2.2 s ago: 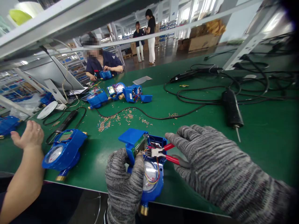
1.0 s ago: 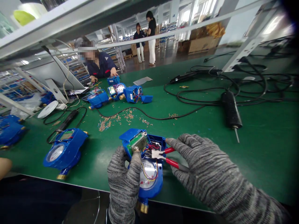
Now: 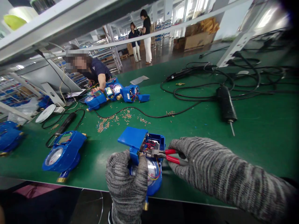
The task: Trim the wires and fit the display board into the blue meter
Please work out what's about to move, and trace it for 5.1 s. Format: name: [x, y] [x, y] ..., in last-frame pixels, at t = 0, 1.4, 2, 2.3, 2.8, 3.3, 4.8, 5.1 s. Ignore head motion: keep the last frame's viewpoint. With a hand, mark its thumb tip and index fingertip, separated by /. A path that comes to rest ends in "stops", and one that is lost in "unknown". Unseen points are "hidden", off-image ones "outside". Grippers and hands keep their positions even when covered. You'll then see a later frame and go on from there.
red-handled cutting pliers: [167, 155] hidden [255, 162] stops
display board in blue housing: [135, 144] [140, 130] [142, 129] [141, 132] [140, 135] [141, 137] stops
blue water meter body: [150, 170] [144, 171] [143, 169] [144, 170] [143, 172] stops
left hand: [137, 155]/[132, 156] [138, 137]/[138, 136] [130, 141]/[125, 139] [137, 148]/[138, 148] [136, 148]/[138, 150] [137, 150]/[140, 152] [135, 149]/[136, 152] [134, 149]/[136, 151]
right hand: [171, 157]/[174, 161] [214, 142]/[208, 128] [150, 132]/[148, 129] [151, 136]/[149, 134] [149, 144]/[148, 139] [151, 146]/[151, 143] [154, 147]/[153, 145] [153, 148]/[152, 145]

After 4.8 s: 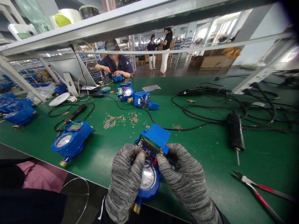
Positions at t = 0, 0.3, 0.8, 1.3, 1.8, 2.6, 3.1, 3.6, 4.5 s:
left hand: [143, 152]/[142, 154] [143, 152]/[142, 154] [144, 151]/[143, 155] [146, 152]/[145, 156] [146, 154]/[144, 129] [139, 155]/[140, 155] [146, 155]/[145, 156] [144, 153]/[144, 152] [143, 150]/[142, 152]
right hand: [162, 154]/[161, 153] [160, 155]/[160, 152] [159, 153]/[160, 152] [160, 153]/[162, 152] [159, 148]/[157, 148] [159, 147]/[159, 147] [158, 148]/[160, 144] [159, 150]/[162, 147] [159, 151]/[160, 147]

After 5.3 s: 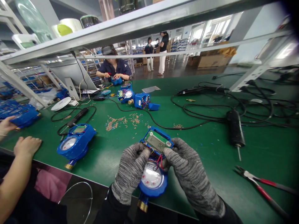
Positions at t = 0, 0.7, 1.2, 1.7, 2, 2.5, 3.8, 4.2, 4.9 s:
left hand: [151, 150]/[150, 156] [152, 146]/[148, 130] [150, 150]/[145, 136] [156, 150]/[157, 138] [157, 149]/[157, 143] [152, 153]/[152, 156] [147, 149]/[147, 151] stops

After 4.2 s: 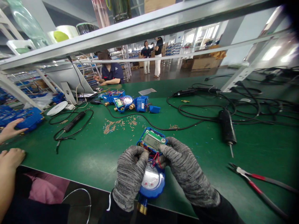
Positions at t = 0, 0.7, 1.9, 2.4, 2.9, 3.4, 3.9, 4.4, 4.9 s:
display board in blue housing: [152, 141] [152, 142] [151, 142] [150, 142] [150, 141] [147, 143] [147, 145] [148, 147] [149, 147]
left hand: [147, 152]/[145, 155] [145, 151]/[145, 152] [145, 153]/[140, 155] [153, 152]/[149, 131] [154, 152]/[145, 132] [149, 151]/[141, 133] [150, 155]/[142, 135] stops
right hand: [158, 145]/[160, 145] [159, 145]/[160, 143] [159, 143]/[155, 144] [158, 142]/[151, 138] [161, 145]/[162, 146] [164, 153]/[163, 155] [161, 145]/[165, 150] [162, 149]/[166, 158] [161, 152]/[166, 156]

